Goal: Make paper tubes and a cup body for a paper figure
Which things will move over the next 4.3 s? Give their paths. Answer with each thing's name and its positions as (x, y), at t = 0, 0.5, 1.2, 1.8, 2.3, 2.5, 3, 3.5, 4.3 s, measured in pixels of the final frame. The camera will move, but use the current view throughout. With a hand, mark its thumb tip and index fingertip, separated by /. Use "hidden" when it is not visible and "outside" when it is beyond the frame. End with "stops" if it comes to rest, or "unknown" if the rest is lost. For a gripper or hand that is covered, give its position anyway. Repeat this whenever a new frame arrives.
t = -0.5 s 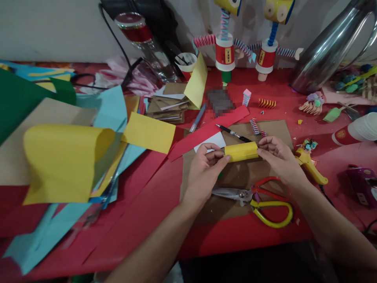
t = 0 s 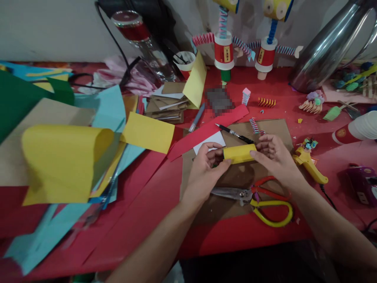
left hand: (233, 160)/(221, 149) (235, 164)/(225, 149) (233, 164)/(225, 148) (233, 156)/(221, 146) (233, 155)/(221, 144) (236, 156)/(223, 143) (236, 156)/(222, 145) (235, 153)/(227, 148) (229, 151)/(223, 145)
right hand: (251, 150)/(261, 140) (245, 157)/(253, 143) (246, 157)/(251, 143) (245, 155)/(251, 142) (247, 156)/(250, 141) (243, 157)/(249, 142) (243, 157)/(246, 143) (241, 153)/(247, 144) (249, 154)/(248, 146)

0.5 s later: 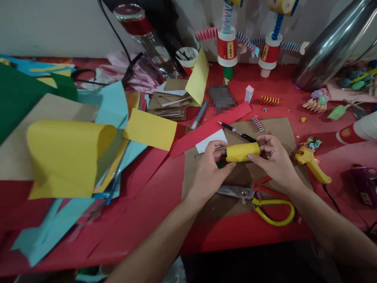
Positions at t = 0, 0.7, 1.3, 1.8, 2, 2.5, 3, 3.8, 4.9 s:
left hand: (237, 162)/(227, 147) (236, 162)/(227, 146) (236, 154)/(224, 144) (235, 153)/(224, 142) (239, 154)/(225, 141) (239, 154)/(225, 143) (238, 151)/(230, 146) (232, 149)/(226, 143) (233, 152)/(226, 143)

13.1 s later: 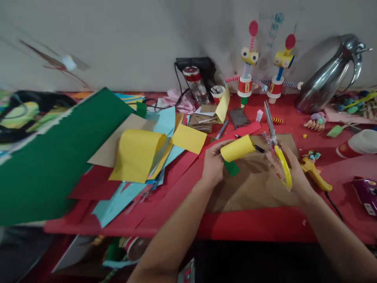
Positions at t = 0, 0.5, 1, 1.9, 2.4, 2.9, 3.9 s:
scissors with yellow and red handles: (276, 147) (263, 167) (259, 167) (261, 169) (262, 165) (262, 166) (262, 162)
yellow paper tube: (237, 149) (215, 140) (218, 143) (218, 141) (221, 143) (222, 142) (226, 144)
left hand: (236, 150)/(233, 143) (214, 140)/(207, 135) (212, 142)/(208, 138) (218, 141)/(209, 137) (219, 141)/(213, 138) (217, 138)/(214, 138) (222, 142)/(220, 141)
right hand: (264, 154)/(267, 148) (259, 173)/(257, 159) (257, 175)/(255, 161) (262, 175)/(254, 165) (257, 173)/(256, 159) (262, 172)/(256, 158) (261, 170)/(257, 157)

